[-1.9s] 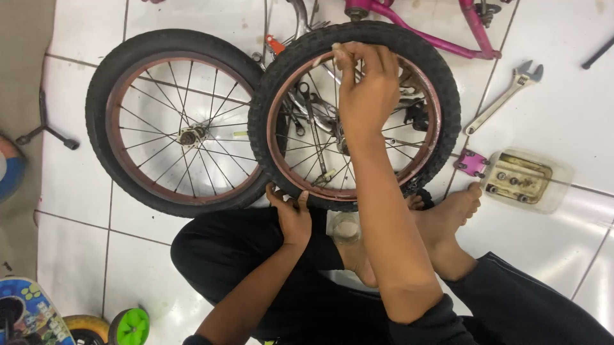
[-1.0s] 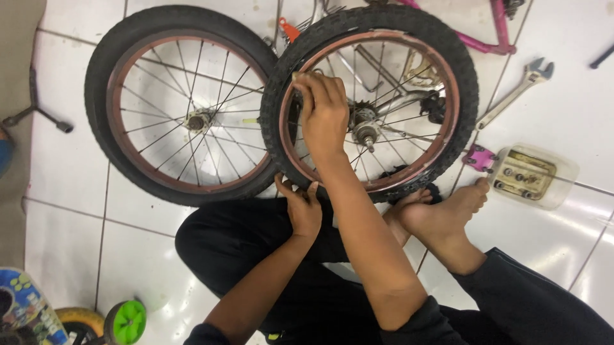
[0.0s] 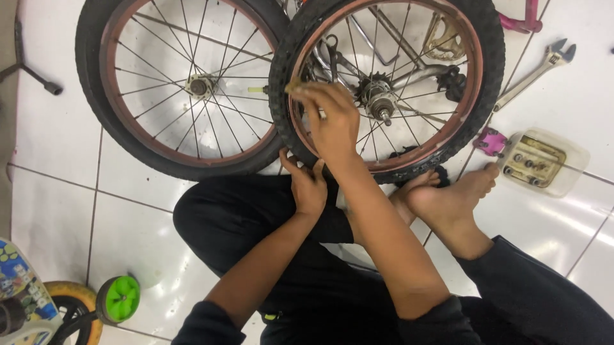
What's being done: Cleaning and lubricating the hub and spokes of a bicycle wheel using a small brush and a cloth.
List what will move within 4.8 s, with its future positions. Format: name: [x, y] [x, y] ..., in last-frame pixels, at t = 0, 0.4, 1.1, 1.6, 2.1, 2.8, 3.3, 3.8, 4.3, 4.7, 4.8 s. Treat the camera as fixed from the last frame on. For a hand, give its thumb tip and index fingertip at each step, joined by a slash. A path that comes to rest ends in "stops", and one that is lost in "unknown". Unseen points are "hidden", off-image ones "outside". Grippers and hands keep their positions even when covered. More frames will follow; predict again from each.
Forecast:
bicycle wheel with knobby tire and sprocket: [382, 90] [382, 86] [379, 84] [373, 88] [372, 86] [364, 84] [366, 85] [376, 86] [385, 86] stops
small yellow sponge: [293, 87] [286, 127] [324, 158] [335, 162] [385, 167] [407, 165] [370, 125] [379, 139] [373, 157] [394, 126] [385, 127]
right hand: [299, 93]/[296, 89] [292, 129]/[290, 130] [330, 155]/[328, 158] [344, 164]/[336, 165] [391, 169]/[388, 167] [414, 172]/[411, 169] [375, 131]/[379, 129] [387, 146]/[388, 142] [375, 160]/[375, 158] [398, 128]/[403, 124] [387, 132]/[386, 132]

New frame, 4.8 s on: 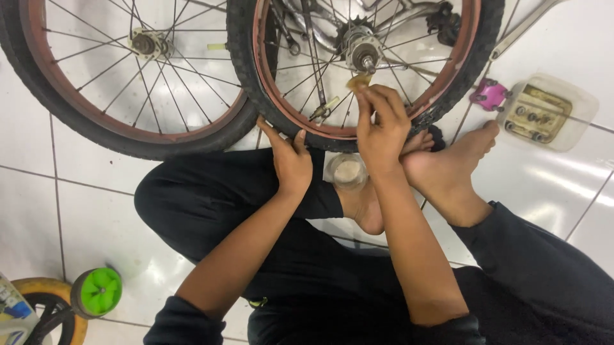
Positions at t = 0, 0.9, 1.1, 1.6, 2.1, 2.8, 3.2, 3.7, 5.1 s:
bicycle wheel with knobby tire and sprocket: [363, 44] [354, 46] [352, 44] [351, 42] [344, 40] [336, 42] [323, 44] [328, 45] [342, 46]
small yellow sponge: [358, 83] [352, 91] [329, 105] [373, 83] [395, 52] [408, 92] [458, 54] [425, 64] [399, 58]
right hand: [362, 89]/[360, 89] [354, 99]/[355, 92] [332, 109]/[332, 108] [380, 88]/[383, 83] [401, 48]/[402, 39] [411, 96]/[415, 99] [455, 65]/[461, 63] [423, 69]/[419, 71] [401, 67]/[398, 61]

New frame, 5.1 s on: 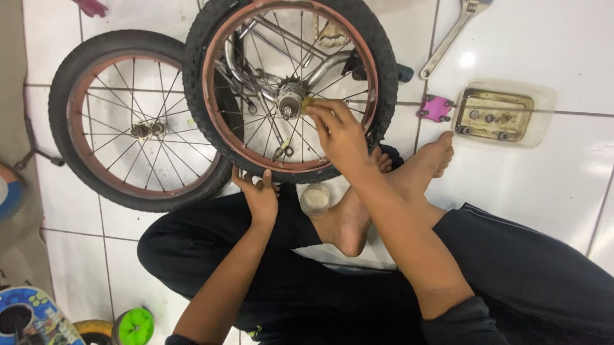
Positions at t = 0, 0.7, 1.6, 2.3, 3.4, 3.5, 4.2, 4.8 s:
bicycle wheel with knobby tire and sprocket: [291, 92] [289, 92] [298, 93] [302, 89] [306, 76] [309, 76] [308, 79] [308, 83]
small yellow sponge: [308, 103] [335, 43] [292, 20] [275, 90] [234, 99] [214, 64] [273, 79] [217, 103]
right hand: [313, 111]/[308, 106] [340, 58]/[337, 48] [305, 32]/[292, 26] [283, 96]/[275, 94] [245, 100]/[243, 104] [222, 70]/[222, 69] [291, 86]/[280, 83] [229, 110]/[213, 102]

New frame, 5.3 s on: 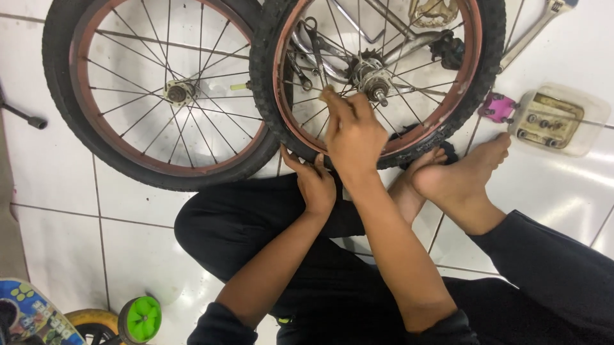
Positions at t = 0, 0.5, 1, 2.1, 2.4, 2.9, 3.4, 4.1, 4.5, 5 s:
bicycle wheel with knobby tire and sprocket: [374, 73] [369, 75] [369, 76] [366, 74] [364, 72] [361, 70] [363, 70] [358, 70] [341, 66] [336, 63]
small yellow sponge: [326, 93] [337, 90] [299, 124] [355, 111] [325, 140] [299, 135] [290, 129] [397, 151] [345, 186] [340, 179]
left hand: [318, 158]/[282, 147] [319, 158]/[282, 148] [321, 159]/[281, 146] [315, 155]/[277, 144] [314, 154]/[277, 143] [316, 153]/[277, 142] [320, 155]/[278, 144] [312, 151]/[275, 140] [302, 150]/[269, 141] [304, 149]/[273, 140]
right hand: [334, 100]/[327, 95] [351, 101]/[342, 90] [304, 138]/[299, 133] [365, 125]/[356, 121] [339, 150]/[331, 149] [316, 146]/[308, 133] [305, 140]/[299, 126] [427, 169]/[424, 150] [382, 198]/[382, 182] [385, 187]/[383, 172]

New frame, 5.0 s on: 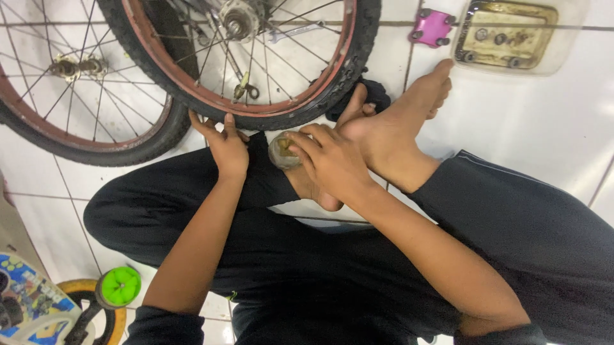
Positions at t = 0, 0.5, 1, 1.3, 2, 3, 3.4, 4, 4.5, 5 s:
dark cloth: [366, 98] [346, 107] [346, 103] [326, 90] [315, 23] [313, 87] [320, 67] [347, 42] [296, 113] [284, 117]
right hand: [292, 150]/[289, 133] [337, 111]/[362, 93] [333, 110]/[352, 103] [340, 99]/[348, 94] [319, 57]/[321, 18] [310, 75]/[337, 80] [296, 65]/[324, 53] [347, 71]/[347, 40] [295, 135]/[286, 124] [292, 141]/[274, 127]

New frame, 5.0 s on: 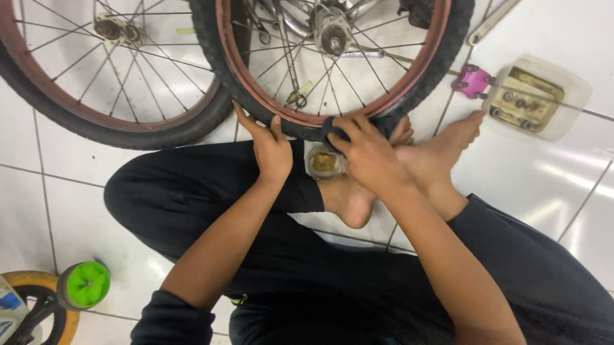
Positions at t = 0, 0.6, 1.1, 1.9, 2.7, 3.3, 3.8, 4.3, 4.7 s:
bicycle wheel with knobby tire and sprocket: [331, 27] [337, 32] [331, 33] [337, 28] [349, 23] [347, 21] [346, 23] [342, 21] [335, 23]
dark cloth: [342, 130] [360, 125] [361, 130] [297, 123] outside [250, 60] [237, 57] [293, 115] [292, 119]
left hand: [273, 119]/[233, 104] [276, 119]/[236, 104] [278, 121]/[236, 106] [276, 115]/[236, 101] [287, 122]/[249, 107] [283, 126]/[252, 108] [287, 124]/[249, 107] [280, 132]/[245, 106] [277, 126]/[246, 108]
right hand: [344, 155]/[328, 138] [365, 143]/[349, 127] [384, 139]/[353, 133] [313, 125]/[300, 121] outside [259, 73]/[245, 62] [242, 82]/[230, 56] [306, 134]/[299, 125] [303, 133]/[288, 117]

